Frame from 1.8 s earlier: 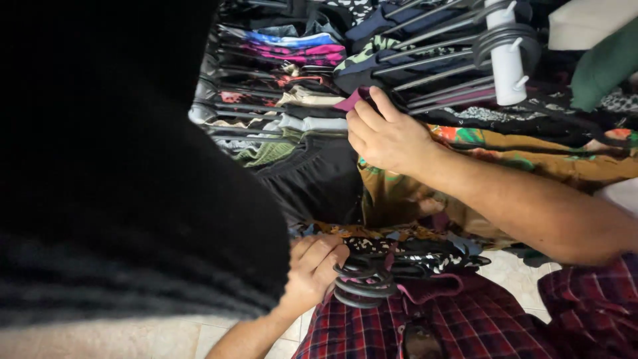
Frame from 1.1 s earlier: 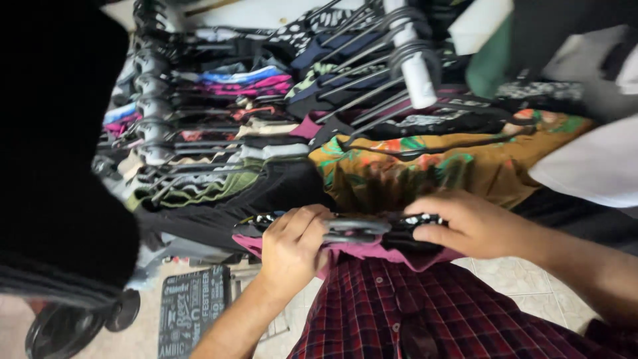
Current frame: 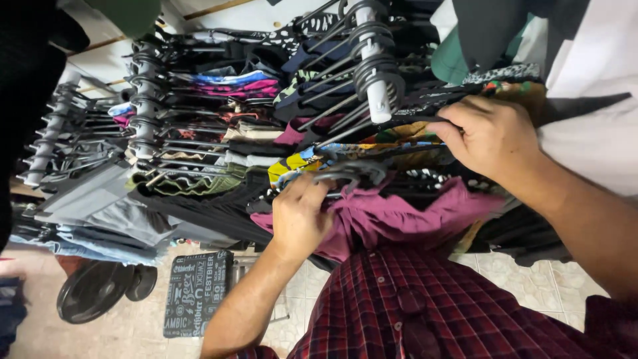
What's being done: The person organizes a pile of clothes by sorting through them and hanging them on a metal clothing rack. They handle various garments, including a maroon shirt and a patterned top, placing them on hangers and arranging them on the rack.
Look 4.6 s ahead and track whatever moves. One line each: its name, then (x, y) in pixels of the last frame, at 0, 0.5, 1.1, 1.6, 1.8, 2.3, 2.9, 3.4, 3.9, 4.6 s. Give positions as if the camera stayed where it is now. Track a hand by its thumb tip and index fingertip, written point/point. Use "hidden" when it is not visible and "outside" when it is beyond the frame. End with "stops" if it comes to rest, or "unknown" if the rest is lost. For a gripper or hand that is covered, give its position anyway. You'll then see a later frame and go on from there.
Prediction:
blue and yellow patterned shorts on hanger: (374, 158) (386, 184) stops
maroon shorts on hanger: (389, 219) (386, 214) (390, 253) (402, 281) (405, 285) (399, 280) (381, 264) (431, 246) (426, 180) (405, 189)
black shorts on hanger: (414, 193) (406, 211) (396, 233) (394, 254) (392, 256) (388, 254) (424, 227) (510, 280) (602, 336) (444, 278)
black and white spotted shorts on hanger: (429, 179) (428, 165) (387, 216) (359, 228) (356, 229) (359, 226) (414, 210) (497, 248) (584, 288) (415, 210)
left hand: (324, 206)/(332, 184) (334, 195)/(339, 171) (353, 236)/(354, 222) (344, 254)/(340, 258) (339, 259)/(335, 261) (343, 251)/(334, 247) (312, 263)/(311, 240) (374, 195)/(371, 169) (375, 122)/(371, 100) (345, 189)/(334, 160)
right hand: (429, 124)/(443, 116) (431, 184)/(439, 151) (431, 250)/(420, 232) (421, 253)/(426, 252) (420, 252)/(432, 252) (414, 263)/(409, 257) (490, 248)/(493, 232) unknown

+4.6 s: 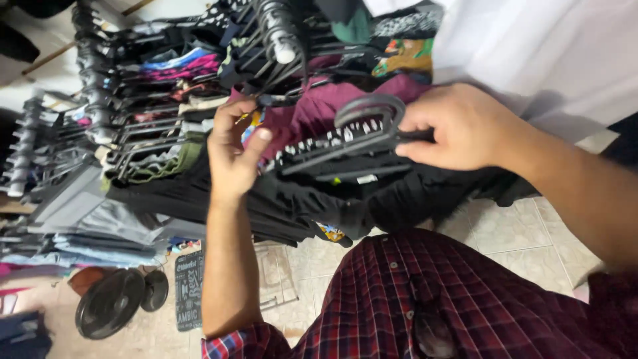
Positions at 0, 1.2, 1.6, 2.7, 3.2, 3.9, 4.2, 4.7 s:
black shorts on hanger: (369, 194) (358, 192) (348, 230) (341, 219) (346, 180) (350, 161) (350, 153) (352, 143)
black and white spotted shorts on hanger: (334, 141) (346, 137) (375, 156) (490, 165) (488, 199) (485, 241) (418, 229) (364, 209)
left hand: (266, 130)/(253, 107) (286, 139)/(287, 129) (280, 190)/(285, 181) (245, 192)/(250, 176) (269, 126)/(271, 113) (274, 116)/(266, 99) (270, 129)/(266, 120) (261, 106)/(255, 105)
right hand: (403, 150)/(418, 139) (366, 120)/(378, 126) (367, 126)/(375, 124) (559, 121)/(598, 121) unknown

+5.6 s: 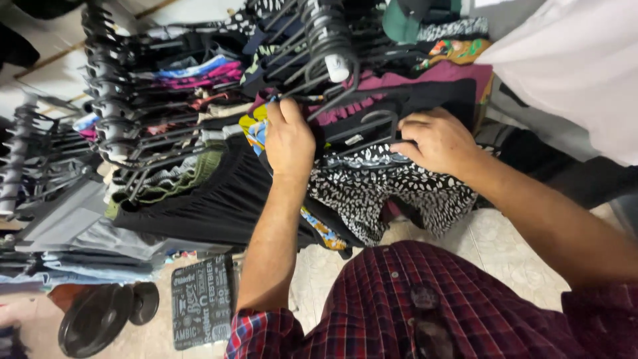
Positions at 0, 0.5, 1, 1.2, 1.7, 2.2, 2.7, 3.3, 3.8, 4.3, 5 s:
black shorts on hanger: (374, 125) (385, 135) (346, 127) hidden hidden hidden hidden hidden hidden hidden hidden
black and white spotted shorts on hanger: (394, 189) (389, 195) (387, 183) (379, 176) (370, 173) stops
left hand: (297, 108)/(289, 110) (307, 131)/(304, 116) (322, 142)/(298, 101) (326, 111)/(304, 75) (318, 79)/(317, 62) (350, 152)/(313, 100) (299, 94)/(290, 58) (291, 3)/outside outside (288, 9)/outside (281, 1)/outside
right hand: (389, 147)/(408, 144) (396, 164)/(417, 160) (371, 120)/(395, 115) (368, 115)/(384, 109) (359, 114)/(383, 102) (396, 128)/(395, 97) (392, 75)/(381, 47) (326, 4)/outside (344, 7)/outside (345, 11)/outside (329, 40)/(331, 19)

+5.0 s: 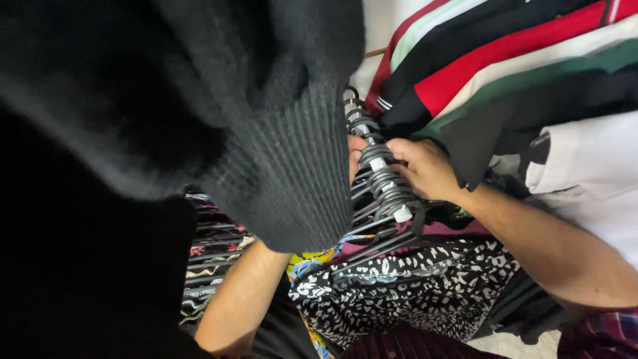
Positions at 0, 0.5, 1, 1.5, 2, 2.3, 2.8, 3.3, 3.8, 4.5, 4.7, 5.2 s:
left hand: (358, 145)/(358, 132) (353, 145)/(353, 138) (360, 152)/(359, 143) (361, 150)/(356, 140) (359, 155)/(354, 141) (357, 165)/(353, 153) (369, 175)/(367, 164) (369, 169)/(372, 166) (371, 159)/(371, 157) (370, 184)/(375, 188) (366, 179)/(370, 178) (371, 183)/(374, 185)
right hand: (378, 169)/(380, 154) (378, 162)/(381, 150) (383, 150)/(383, 140) (386, 146)/(387, 141) (380, 148)/(381, 147) (400, 163)/(391, 151) (402, 174)/(395, 155) (398, 165)/(392, 161) (393, 156)/(388, 153) (406, 180)/(395, 178) (401, 172)/(393, 168) (398, 173)/(389, 168)

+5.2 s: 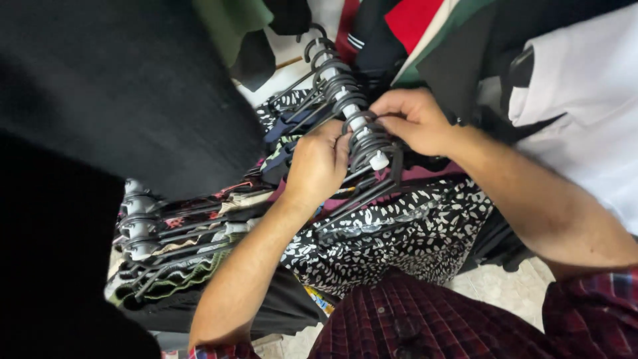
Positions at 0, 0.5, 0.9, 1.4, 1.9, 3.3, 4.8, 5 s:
left hand: (347, 135)/(350, 136) (344, 127)/(347, 131) (341, 140)/(338, 150) (350, 148)/(359, 163) (348, 148)/(360, 145) (364, 166)/(358, 157) (346, 150)/(345, 145) (354, 157)/(356, 141)
right hand: (375, 122)/(365, 117) (366, 113)/(363, 105) (374, 115)/(372, 115) (400, 145)/(384, 123) (387, 152)/(385, 155) (400, 169)/(400, 147) (387, 137)/(379, 135) (392, 142)/(384, 143)

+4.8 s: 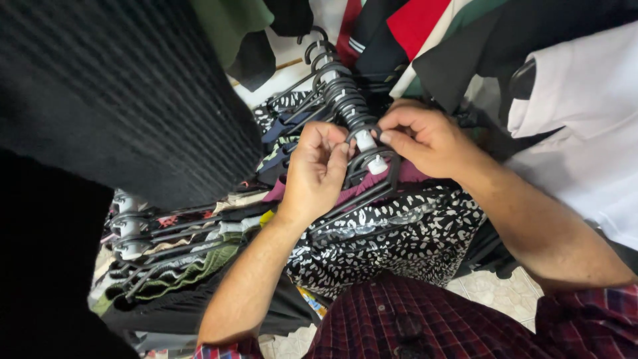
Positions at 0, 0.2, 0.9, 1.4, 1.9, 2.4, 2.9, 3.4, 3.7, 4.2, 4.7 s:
left hand: (342, 145)/(341, 140) (349, 152)/(352, 136) (358, 231)/(338, 200) (327, 260)/(271, 221) (345, 233)/(301, 209) (341, 229)/(295, 200) (284, 17)/(285, 13) (291, 11)/(294, 10) (303, 26)/(305, 16) (297, 78)/(288, 67) (277, 107)/(271, 106)
right hand: (382, 134)/(375, 132) (387, 139)/(380, 139) (397, 173)/(397, 166) (382, 263)/(375, 263) (369, 261)/(361, 253) (411, 264)/(402, 248) (366, 188)/(368, 164) (374, 169)/(360, 153) (374, 159)/(364, 150) (386, 184)/(384, 162) (368, 277)/(349, 274)

